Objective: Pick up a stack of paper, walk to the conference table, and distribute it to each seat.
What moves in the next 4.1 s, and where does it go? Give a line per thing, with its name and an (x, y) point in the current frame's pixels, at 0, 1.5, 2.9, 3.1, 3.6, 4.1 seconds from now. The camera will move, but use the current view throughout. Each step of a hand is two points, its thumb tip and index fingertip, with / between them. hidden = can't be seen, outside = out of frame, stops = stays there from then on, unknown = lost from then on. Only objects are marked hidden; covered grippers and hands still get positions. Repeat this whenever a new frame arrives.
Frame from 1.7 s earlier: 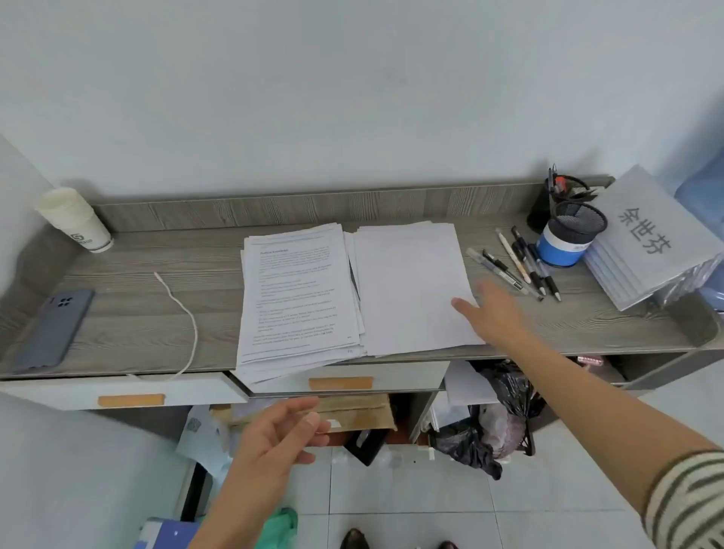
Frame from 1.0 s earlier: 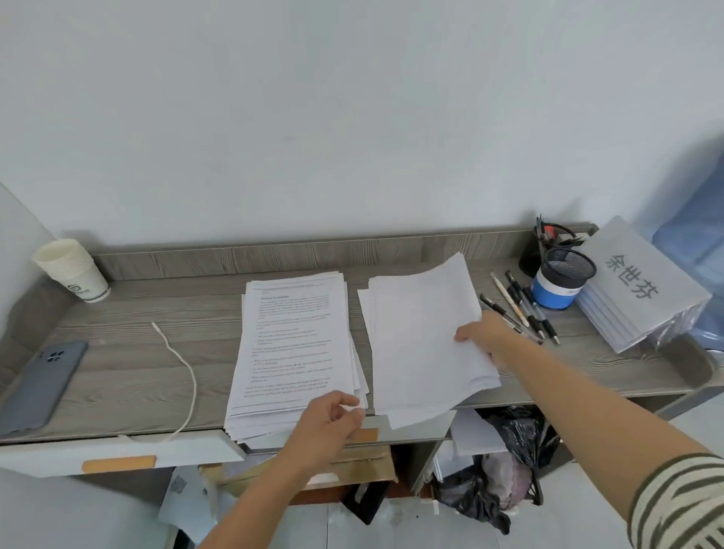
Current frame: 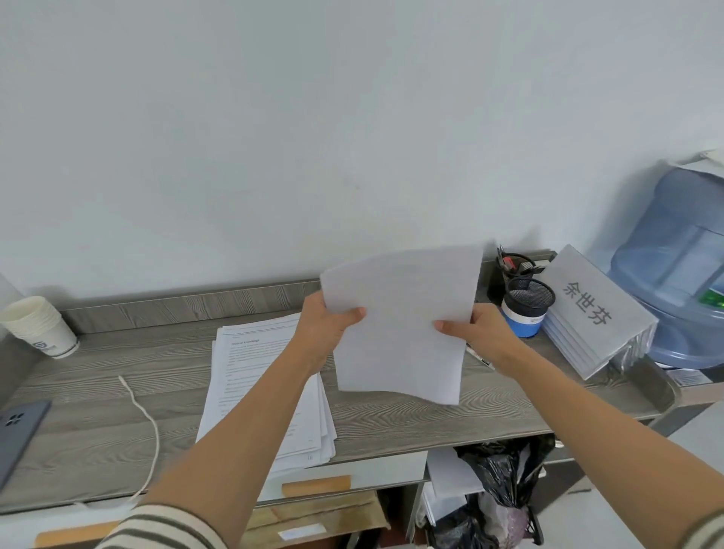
stack of blank white paper: (400, 325) outside hidden hidden hidden hidden
left hand: (365, 312)/(361, 292) outside unknown
right hand: (436, 325)/(433, 316) outside unknown

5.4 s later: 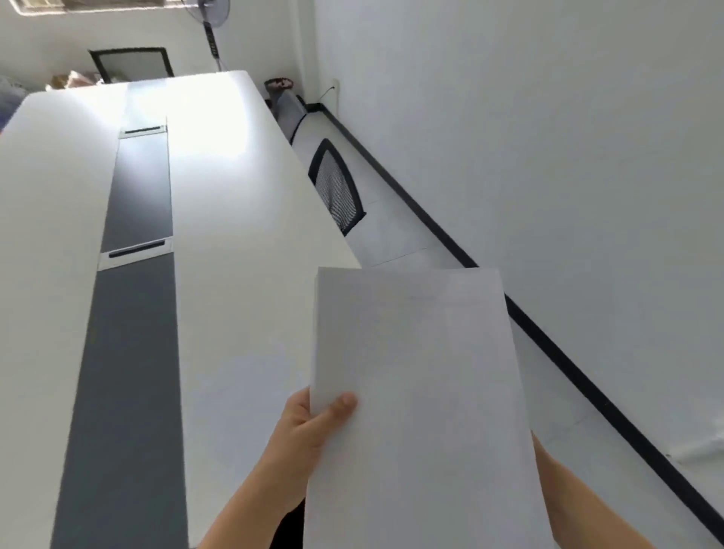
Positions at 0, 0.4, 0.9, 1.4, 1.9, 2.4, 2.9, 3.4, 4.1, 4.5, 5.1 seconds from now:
stack of blank white paper: (419, 408) (577, 377) (591, 269) (505, 169) (443, 129) (358, 131) (325, 151) (332, 157) (310, 107) (341, 73) (342, 49)
blank white sheet: hidden hidden hidden (548, 191) (475, 152) (380, 139) (285, 178) (277, 219) (265, 226) (258, 230) (258, 230)
left hand: (357, 402)/(364, 399) (522, 345)/(529, 353) (543, 245)/(548, 257) (492, 156)/(494, 166) (429, 125)/(434, 128) (347, 132)/(351, 133) (329, 152)/(328, 156) (338, 155)/(336, 164) (297, 108)/(298, 109) (329, 76)/(329, 76) (334, 47)/(335, 48)
right hand: (473, 380)/(453, 387) (630, 367)/(620, 364) (637, 256)/(632, 250) (584, 152)/(574, 166) (494, 117)/(491, 119) (390, 104)/(390, 108) (297, 130)/(296, 132) (279, 172)/(281, 175) (302, 94)/(305, 106) (351, 65)/(345, 76) (350, 35)/(341, 55)

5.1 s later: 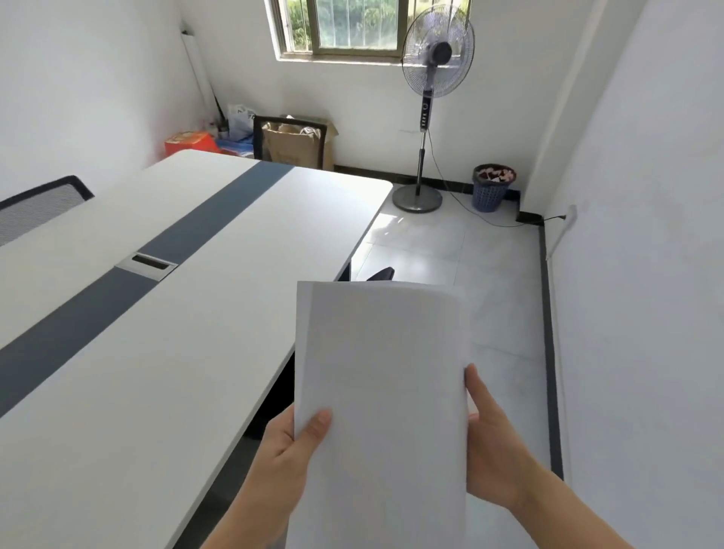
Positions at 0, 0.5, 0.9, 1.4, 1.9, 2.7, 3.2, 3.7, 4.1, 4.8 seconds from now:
stack of blank white paper: (382, 413) (383, 262) (347, 221) (299, 239) (269, 259) (372, 173) (440, 137) (396, 96) (368, 88) (329, 92)
blank white sheet: hidden (399, 279) (398, 235) (344, 256) (307, 253) (287, 256) stops
blank white sheet: hidden hidden hidden hidden hidden hidden hidden (421, 129) (388, 123) (328, 118)
left hand: (336, 408)/(349, 404) (365, 256)/(362, 270) (357, 220)/(367, 226) (289, 240)/(296, 239) (241, 257)/(235, 279) (345, 173)/(349, 176) (423, 134)/(426, 138) (402, 92)/(402, 102) (375, 83)/(376, 94) (325, 90)/(326, 91)
right hand: (457, 368)/(401, 390) (438, 240)/(437, 268) (425, 204)/(420, 209) (360, 220)/(359, 225) (328, 235)/(326, 238) (390, 148)/(377, 166) (457, 131)/(453, 140) (436, 102)/(434, 106) (406, 100)/(402, 100) (332, 92)/(332, 94)

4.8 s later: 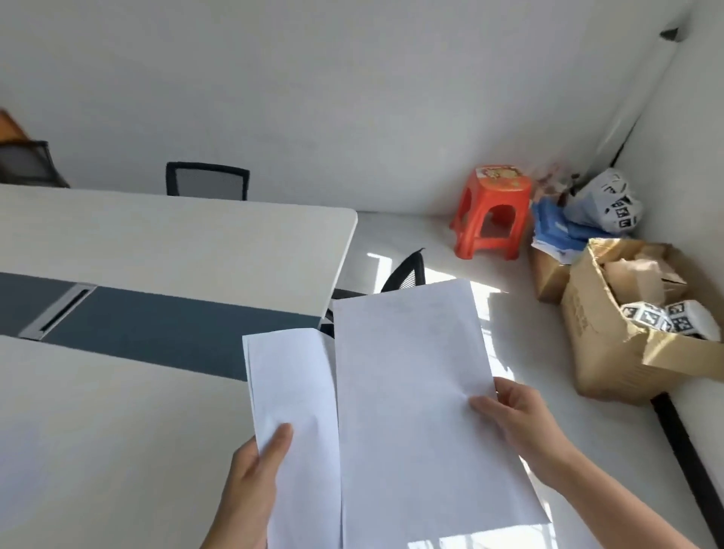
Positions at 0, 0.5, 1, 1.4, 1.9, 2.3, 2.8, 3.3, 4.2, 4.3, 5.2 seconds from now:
stack of blank white paper: (300, 436) (257, 362) (262, 365) (272, 305) (361, 222) (441, 173) (420, 137) (334, 113) (249, 136) (235, 136) (198, 147)
blank white sheet: (428, 417) (342, 302) (285, 316) (263, 324) stops
blank white sheet: hidden hidden hidden hidden hidden hidden (429, 138) (364, 114) (241, 132) (226, 132) (157, 205)
left hand: (290, 422)/(302, 422) (222, 355)/(228, 357) (235, 379)/(240, 365) (269, 300)/(274, 306) (341, 213)/(343, 222) (422, 167)/(421, 171) (410, 125)/(401, 143) (338, 111)/(343, 113) (242, 135)/(248, 137) (228, 135)/(234, 136) (196, 146)/(197, 149)
right hand: (471, 405)/(467, 408) (361, 270)/(361, 276) (312, 286)/(311, 290) (307, 275)/(308, 276) (382, 206)/(374, 225) (458, 161)/(459, 173) (443, 119)/(449, 135) (377, 103)/(384, 110) (242, 119)/(249, 122) (225, 121)/(231, 121) (150, 197)/(149, 190)

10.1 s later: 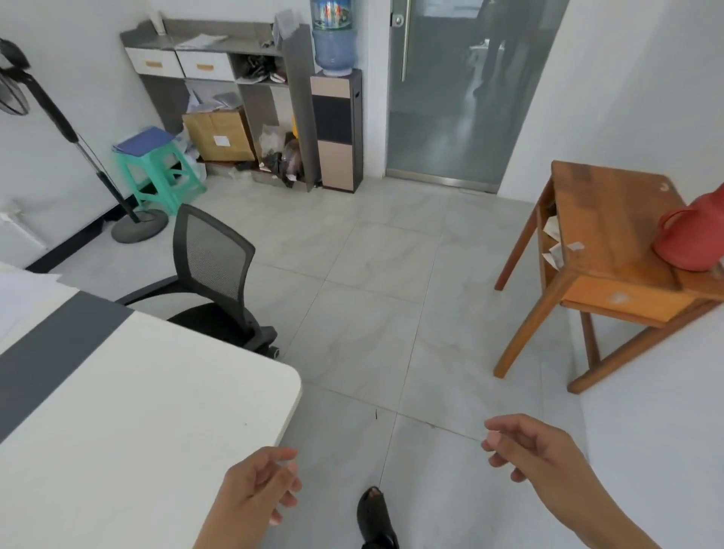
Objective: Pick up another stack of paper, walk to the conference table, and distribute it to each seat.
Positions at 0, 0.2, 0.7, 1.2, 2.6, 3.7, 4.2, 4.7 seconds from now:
stack of printed documents: (200, 42) (200, 42) (200, 42) (200, 42) (200, 42) (200, 42) (200, 42) (193, 8)
left hand: (288, 472)/(297, 463) (306, 320)/(314, 312) (294, 193)/(300, 190) (242, 151)/(245, 149) (171, 56)/(173, 55) (178, 30)/(179, 28) (194, 41)/(197, 42) (185, 8)/(184, 8)
right hand: (491, 441)/(484, 434) (464, 324)/(459, 317) (398, 181)/(395, 179) (312, 118)/(309, 116) (217, 48)/(217, 47) (210, 33)/(213, 33) (206, 31)/(213, 35) (198, 5)/(197, 4)

